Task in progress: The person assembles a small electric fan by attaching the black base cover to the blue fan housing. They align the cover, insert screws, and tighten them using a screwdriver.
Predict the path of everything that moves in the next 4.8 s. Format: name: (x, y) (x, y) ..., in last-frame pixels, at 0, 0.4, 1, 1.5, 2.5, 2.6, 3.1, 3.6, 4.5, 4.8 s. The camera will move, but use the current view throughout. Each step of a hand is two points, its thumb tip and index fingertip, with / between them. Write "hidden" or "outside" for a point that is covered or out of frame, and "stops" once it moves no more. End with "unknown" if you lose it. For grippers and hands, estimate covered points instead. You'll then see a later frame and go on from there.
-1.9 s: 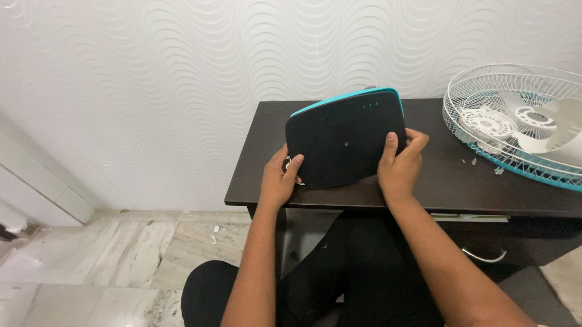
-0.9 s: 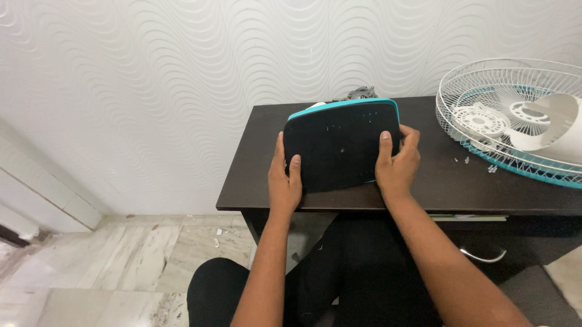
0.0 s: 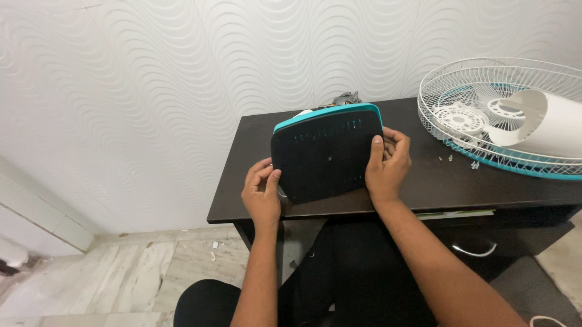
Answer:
black base cover: (328, 156) (330, 157) (330, 157) (328, 155) (327, 159) (328, 159) (326, 162) (332, 160) (347, 167) (341, 156)
blue fan housing: (326, 144) (327, 141) (327, 144) (322, 145) (326, 147) (326, 149) (316, 155) (326, 149) stops
white power cord with plug: (277, 189) (269, 185) (272, 185) (272, 177) (271, 180) (271, 179) (267, 182) (270, 180) (274, 174) (275, 177)
left hand: (278, 169)/(277, 167) (281, 170)/(277, 164) (281, 169)/(276, 159) (281, 162)/(269, 146) (283, 167)/(272, 156) (289, 176)/(274, 166) (258, 177)/(267, 166) (264, 176)/(268, 159) (271, 174)/(268, 157) (273, 173)/(276, 167)
right hand: (377, 137)/(384, 132) (375, 138)/(388, 134) (372, 137)/(387, 133) (370, 137)/(386, 134) (372, 138)/(382, 134) (372, 139)/(381, 134) (369, 140)/(378, 135) (385, 141)/(391, 141) (340, 216)/(343, 203) (315, 190)/(311, 191)

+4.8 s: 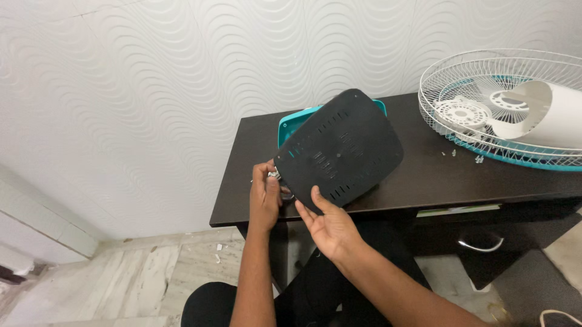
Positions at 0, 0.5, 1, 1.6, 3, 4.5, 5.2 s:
black base cover: (338, 153) (322, 154) (337, 162) (381, 161) (345, 155) (316, 158) (313, 146)
blue fan housing: (326, 138) (326, 138) (326, 138) (326, 138) (326, 138) (310, 146) (292, 151)
white power cord with plug: (275, 176) (256, 180) (267, 169) (273, 168) (270, 179) (247, 176) (247, 176)
left hand: (272, 173)/(275, 166) (289, 178)/(281, 167) (293, 182)/(285, 170) (267, 169)/(271, 162) (286, 173)/(283, 167) (270, 170)/(262, 155) (273, 173)/(253, 151)
right hand: (315, 188)/(311, 189) (330, 188)/(326, 186) (389, 148)/(388, 144) (426, 154)/(425, 149) (397, 157)/(388, 161) (372, 145)/(369, 156) (347, 102)/(354, 112)

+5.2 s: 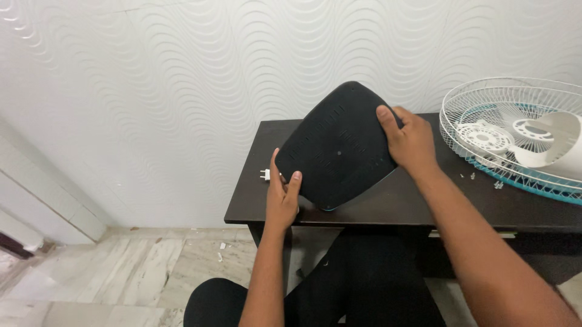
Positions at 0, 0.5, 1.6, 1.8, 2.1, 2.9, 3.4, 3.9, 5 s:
black base cover: (339, 150) (327, 144) (324, 136) (326, 136) (328, 136) (318, 151) (314, 150) (296, 147) (303, 132)
blue fan housing: (336, 152) hidden (328, 135) (330, 135) (331, 135) (319, 145) (314, 145) (307, 143) (312, 128)
left hand: (297, 173)/(278, 149) (298, 171)/(285, 162) (302, 170)/(278, 154) (305, 170)/(284, 156) (313, 173)/(283, 156) (305, 120)/(291, 104) (295, 122)/(276, 116) (281, 150)/(281, 151) (295, 145)/(283, 147)
right hand: (380, 109)/(385, 120) (356, 100)/(372, 84) (348, 164)/(354, 149) (352, 162)/(355, 149) (345, 164)/(361, 145) (342, 172)/(353, 151) (340, 173)/(350, 160) (368, 165)/(356, 162) (370, 179)/(371, 172)

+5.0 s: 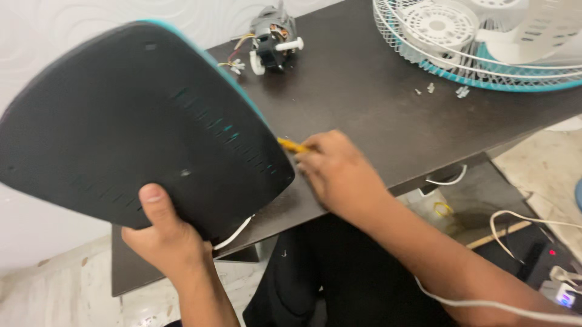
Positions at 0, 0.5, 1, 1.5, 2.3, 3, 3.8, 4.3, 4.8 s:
black base cover: (159, 141) (199, 136) (205, 137) (210, 134) (213, 142) (237, 172) (229, 178) (233, 189) (231, 193)
blue fan housing: (173, 127) (196, 119) (199, 121) (203, 119) (205, 126) (228, 157) (218, 163) (220, 176) (217, 181)
yellow screwdriver: (291, 145) (346, 130) stops
small metal screw: (417, 91) (417, 91) (417, 91) (417, 91) (420, 102) (427, 146) (265, 111) (275, 99) (282, 91)
left hand: (148, 186)/(141, 173) (201, 172)/(181, 172) (206, 171)/(185, 170) (208, 167)/(183, 167) (205, 175)/(188, 170) (218, 197)/(196, 187) (211, 208)/(199, 199) (219, 218)/(199, 202) (216, 218)/(195, 204)
right hand: (303, 171)/(301, 159) (427, 108)/(429, 101) (428, 92)/(439, 86) (438, 90)/(445, 85) (422, 104)/(425, 102) (425, 143)/(431, 141) (273, 111)/(275, 95) (283, 95)/(278, 86) (291, 92)/(283, 66)

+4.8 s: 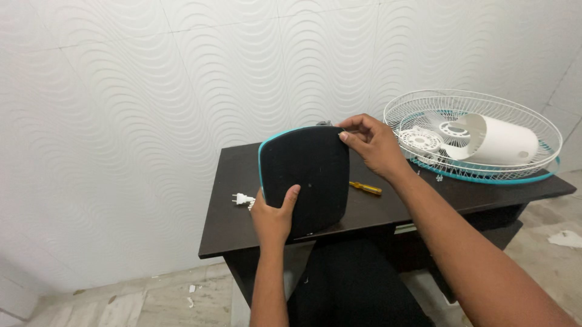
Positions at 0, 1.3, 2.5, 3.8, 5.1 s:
black base cover: (306, 181) (337, 174) (328, 176) (321, 180) (320, 180)
blue fan housing: (301, 174) (330, 160) (325, 164) (319, 167) (318, 168)
small metal screw: (340, 133) (372, 180) (364, 192) stops
left hand: (299, 185)/(283, 189) (340, 169)/(309, 156) (334, 165)/(310, 145) (341, 159)/(326, 133) (341, 160)/(323, 133)
right hand: (342, 135)/(340, 128) (374, 179)/(375, 177) (364, 186)/(369, 197) (359, 192)/(365, 192) (360, 194)/(364, 194)

